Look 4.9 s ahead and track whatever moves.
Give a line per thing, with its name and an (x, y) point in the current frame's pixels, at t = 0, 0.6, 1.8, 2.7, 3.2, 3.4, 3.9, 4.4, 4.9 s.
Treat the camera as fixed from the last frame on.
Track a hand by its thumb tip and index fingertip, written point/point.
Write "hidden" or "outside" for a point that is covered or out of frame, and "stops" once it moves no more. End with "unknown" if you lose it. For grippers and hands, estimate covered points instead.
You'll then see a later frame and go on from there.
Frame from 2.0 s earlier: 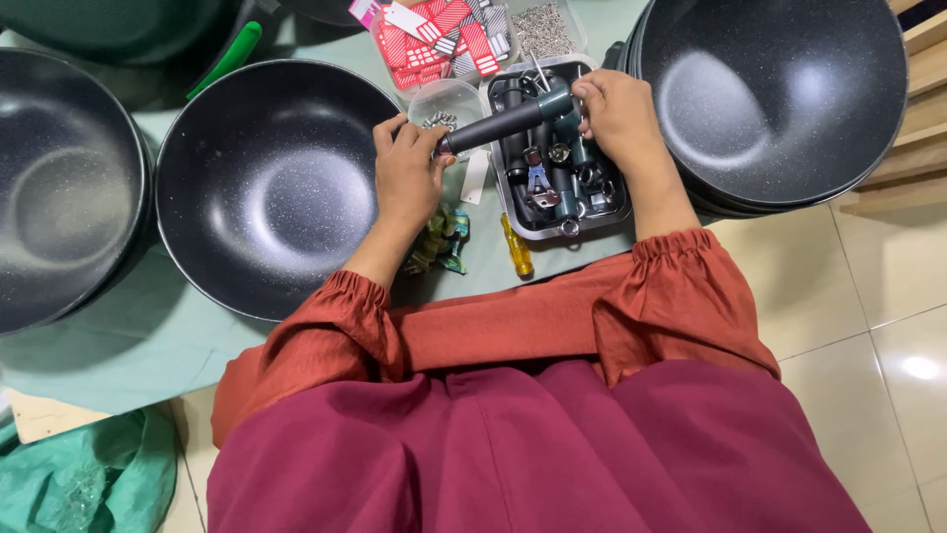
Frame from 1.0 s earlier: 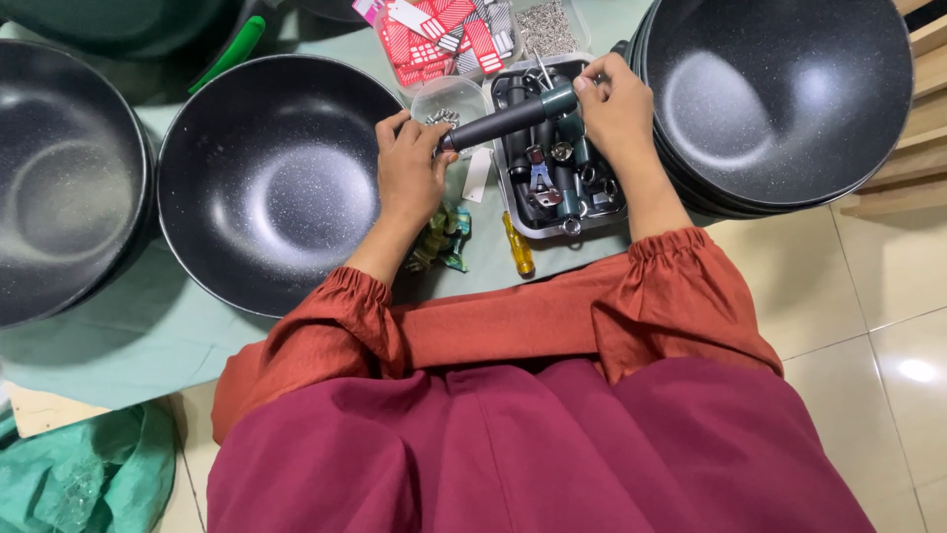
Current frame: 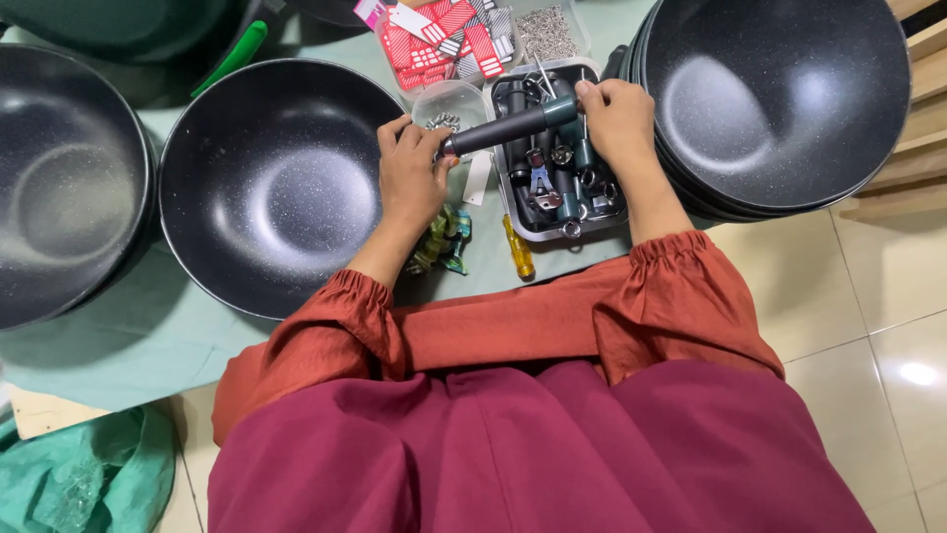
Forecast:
right hand: (585, 87)/(586, 114) (584, 111)/(578, 92) (580, 97)/(571, 98) (583, 114)/(577, 84) (579, 92)/(576, 95) (581, 90)/(580, 91) (580, 111)/(576, 84) (578, 93)/(575, 111) (580, 115)/(574, 85)

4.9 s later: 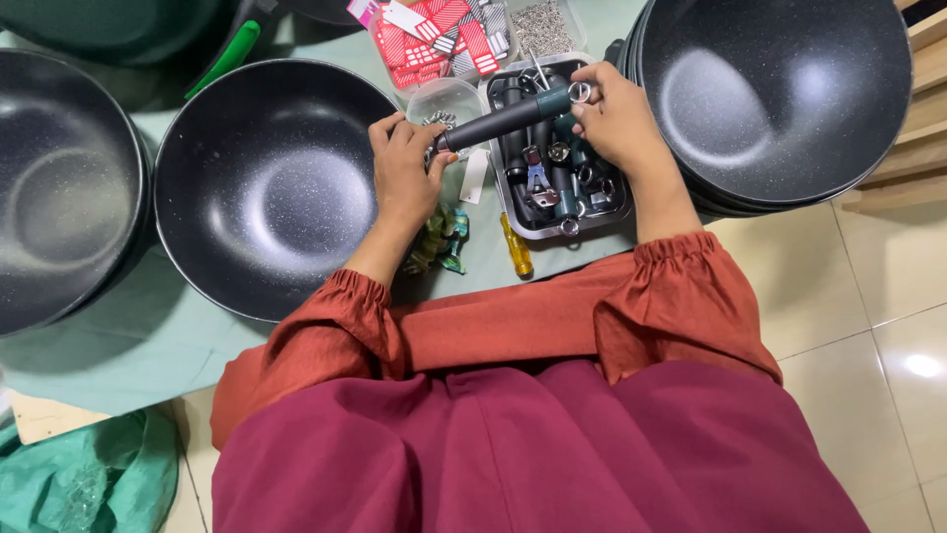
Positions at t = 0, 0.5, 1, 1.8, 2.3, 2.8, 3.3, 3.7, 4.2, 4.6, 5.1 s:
metal ring bolt: (579, 93) (577, 96) (576, 96) (580, 95) (576, 96) (585, 138) (590, 165) (591, 164) (585, 119) (579, 77) (579, 97)
left hand: (448, 156)/(442, 129) (447, 158)/(442, 127) (448, 159)/(444, 127) (447, 159)/(444, 129) (448, 160)/(443, 130) (453, 180)/(448, 153) (454, 188)/(450, 167) (454, 187)/(450, 165) (456, 170)/(445, 148) (445, 152)/(439, 123) (444, 160)/(438, 138)
right hand: (579, 111)/(573, 80) (575, 90)/(574, 107) (579, 85)/(569, 93) (579, 114)/(579, 79) (586, 101)/(580, 84) (599, 152)/(591, 135) (597, 181)/(593, 160) (595, 177)/(589, 159) (587, 137)/(578, 108) (579, 87)/(573, 64) (588, 93)/(566, 97)

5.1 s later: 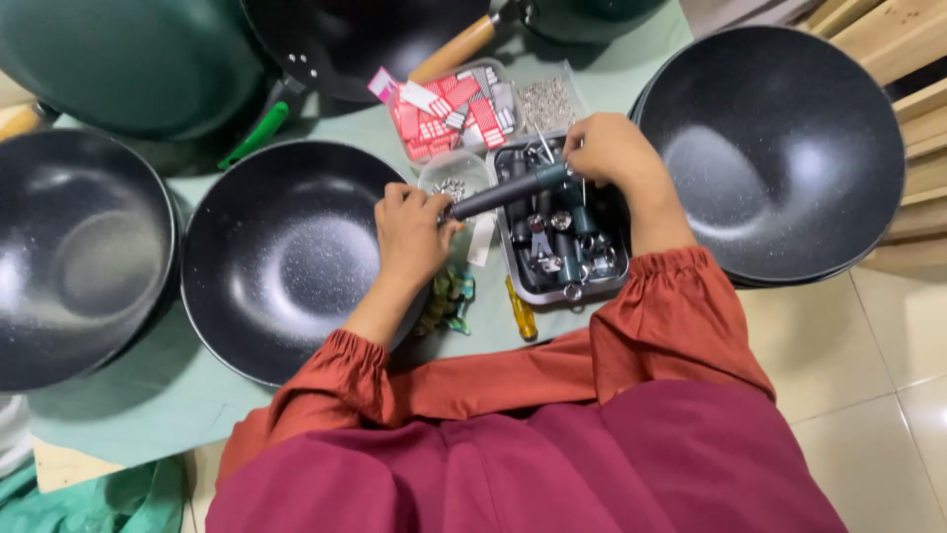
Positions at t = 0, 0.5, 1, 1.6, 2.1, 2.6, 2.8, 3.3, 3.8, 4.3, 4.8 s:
red and white striped tag: hidden (485, 120) (485, 120) (493, 118) (504, 110) (523, 108) (523, 112) (518, 116) (518, 121) (513, 118) (466, 147)
small silver ball chain: hidden hidden hidden hidden hidden hidden hidden (552, 63) (537, 58) (544, 57) (468, 114)
left hand: (453, 224)/(448, 204) (454, 188)/(443, 180) (454, 106)/(459, 105) (473, 101)/(462, 90) (485, 88)/(489, 83) (508, 82)/(515, 81) (508, 90)/(517, 86) (506, 89)/(514, 87) (508, 93)/(517, 90) (500, 93)/(505, 80) (450, 116)/(470, 129)
right hand: (590, 164)/(570, 167) (533, 100)/(529, 94) (500, 93)/(500, 95) (493, 98)/(490, 88) (556, 82)/(552, 81) (551, 114)/(569, 92) (557, 116)/(565, 94) (567, 66)/(563, 66) (558, 56)/(549, 53) (554, 41)/(543, 42) (469, 101)/(453, 100)

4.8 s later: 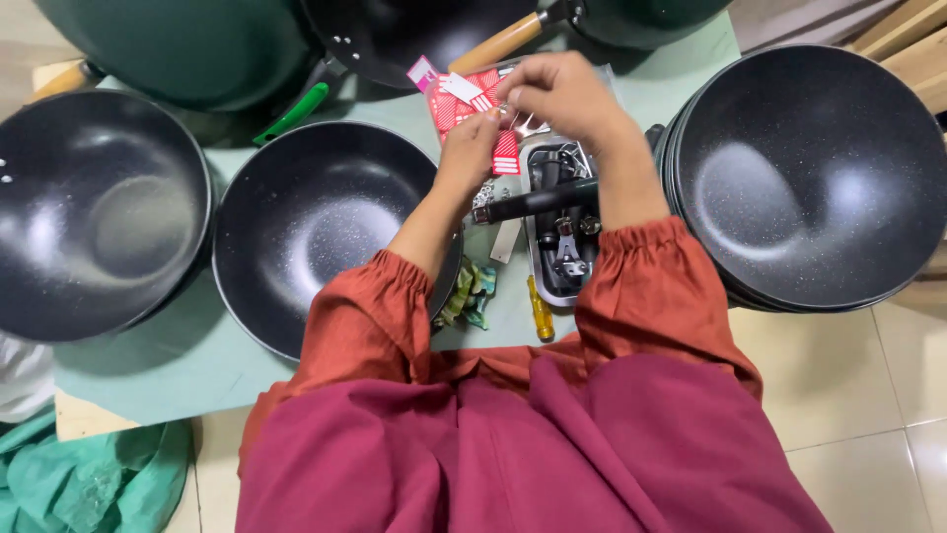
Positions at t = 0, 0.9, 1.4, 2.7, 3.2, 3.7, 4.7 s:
red and white striped tag: (506, 148) (429, 254) (434, 269) (416, 275) (413, 254) (426, 256) (430, 260)
small silver ball chain: (513, 116) (427, 225) (415, 230) (419, 233) (442, 216) (437, 223) (432, 223)
left hand: (493, 115)/(511, 129) (421, 220)/(432, 219) (431, 234)/(435, 232) (416, 226)/(425, 240) (413, 240)/(404, 203) (430, 242)/(422, 219) (434, 244)/(426, 223)
right hand: (517, 102)/(500, 99) (439, 221)/(430, 208) (425, 227)/(411, 211) (424, 228)/(422, 222) (451, 201)/(449, 197) (443, 217)/(441, 211) (440, 222)/(437, 218)

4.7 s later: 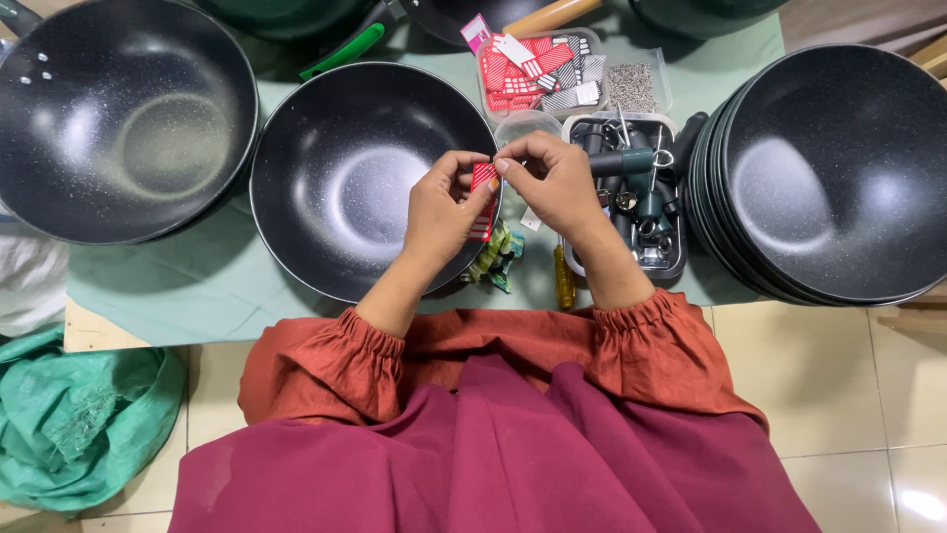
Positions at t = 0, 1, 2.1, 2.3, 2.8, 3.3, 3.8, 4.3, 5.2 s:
red and white striped tag: (484, 201) (485, 181) (477, 195) (476, 199) (475, 221) (478, 217) (482, 212) (479, 198) (490, 205)
small silver ball chain: (494, 163) (488, 167) (488, 184) (487, 186) (482, 183) (488, 176) (493, 175) (488, 168) (499, 172)
left hand: (492, 185)/(487, 163) (487, 176)/(489, 166) (481, 180)/(475, 160) (478, 180)/(477, 167) (471, 171)/(471, 163) (477, 173)/(479, 170) (488, 176)/(491, 162) (481, 175)/(484, 167) (490, 184)/(495, 175)
right hand: (503, 162)/(500, 158) (497, 173)/(490, 162) (495, 188)/(493, 185) (494, 191)/(491, 187) (493, 200)/(488, 189) (491, 187)/(491, 175) (496, 180)/(495, 170) (492, 178)/(491, 164) (503, 162)/(503, 163)

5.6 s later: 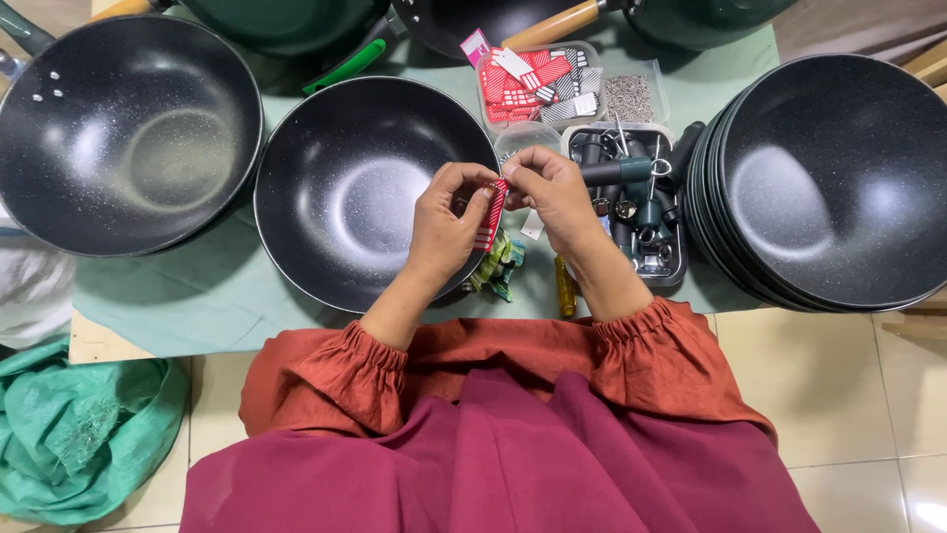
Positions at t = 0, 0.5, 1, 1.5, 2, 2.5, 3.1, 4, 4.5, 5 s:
red and white striped tag: (491, 215) (496, 212) (502, 208) (500, 205) (503, 201) (494, 209) (479, 209) (468, 193) stops
small silver ball chain: (502, 179) (509, 175) (516, 167) (523, 164) (530, 163) (510, 171) (481, 175) (477, 169) (474, 173) (470, 177)
left hand: (491, 191)/(499, 181) (497, 193)/(496, 187) (501, 194)/(501, 187) (499, 196)/(496, 178) (503, 201)/(507, 181) (493, 194)/(496, 176) (481, 193)/(480, 170) (468, 186)/(469, 156) (461, 185)/(466, 156) (457, 186)/(463, 156)
right hand: (505, 167)/(505, 170) (521, 154)/(519, 158) (529, 150)/(529, 153) (539, 140)/(541, 143) (555, 133)/(555, 136) (520, 156)/(522, 147) (486, 176)/(481, 174) stops

